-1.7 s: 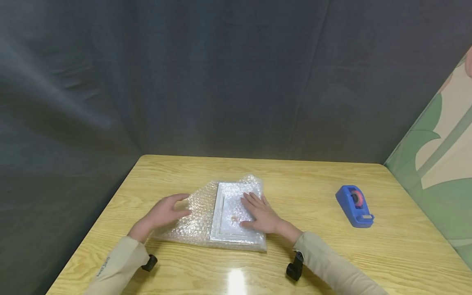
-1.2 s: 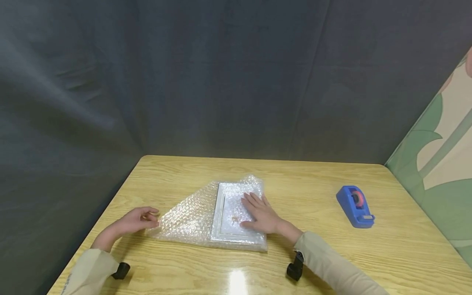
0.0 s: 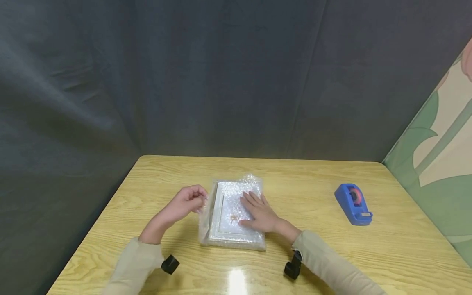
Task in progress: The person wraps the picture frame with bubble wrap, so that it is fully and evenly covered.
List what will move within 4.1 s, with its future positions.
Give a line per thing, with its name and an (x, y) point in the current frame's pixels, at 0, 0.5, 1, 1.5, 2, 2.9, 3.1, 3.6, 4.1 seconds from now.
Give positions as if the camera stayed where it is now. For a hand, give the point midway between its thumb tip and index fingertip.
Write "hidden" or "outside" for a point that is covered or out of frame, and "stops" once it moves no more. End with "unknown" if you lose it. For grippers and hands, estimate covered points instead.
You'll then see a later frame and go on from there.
left hand: (210, 201) (243, 218) (251, 227) (255, 240) (223, 221) (234, 210) (235, 210) (237, 208) (239, 207)

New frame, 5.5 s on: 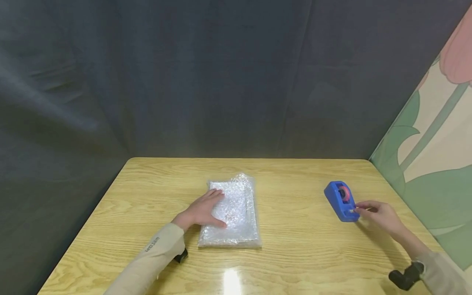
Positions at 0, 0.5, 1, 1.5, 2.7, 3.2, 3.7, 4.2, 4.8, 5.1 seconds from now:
strip of clear tape: hidden hidden hidden (351, 210) (364, 228) (362, 232) (361, 218) (357, 214) stops
right hand: (361, 208) (360, 209) (360, 210) (359, 209) (374, 241) (371, 244) (371, 220) (363, 217) stops

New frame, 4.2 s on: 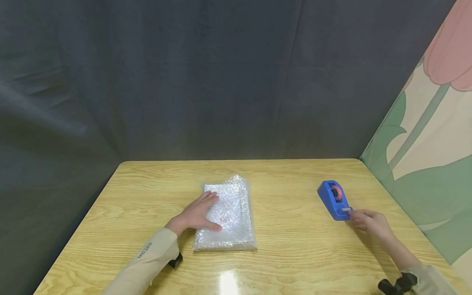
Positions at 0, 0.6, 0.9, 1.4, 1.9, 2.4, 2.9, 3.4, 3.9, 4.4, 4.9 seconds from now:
strip of clear tape: (350, 212) (350, 213) (350, 213) (349, 213) (350, 213) (350, 213) (350, 213) (333, 204) (285, 200) (239, 202) (226, 201)
right hand: (355, 215) (355, 214) (356, 216) (356, 216) (356, 215) (357, 215) (356, 216) (339, 203) (289, 199) (245, 200) (232, 196)

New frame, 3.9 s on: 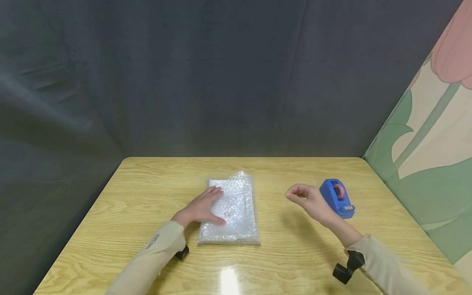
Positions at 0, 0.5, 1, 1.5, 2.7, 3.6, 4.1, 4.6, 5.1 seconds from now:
strip of clear tape: (287, 197) (241, 199) (229, 197) (228, 199) (230, 202) (229, 202) (229, 202) hidden hidden
right hand: (292, 196) (247, 197) (234, 193) (233, 194) (234, 202) (234, 201) (233, 203) (238, 197) (255, 204)

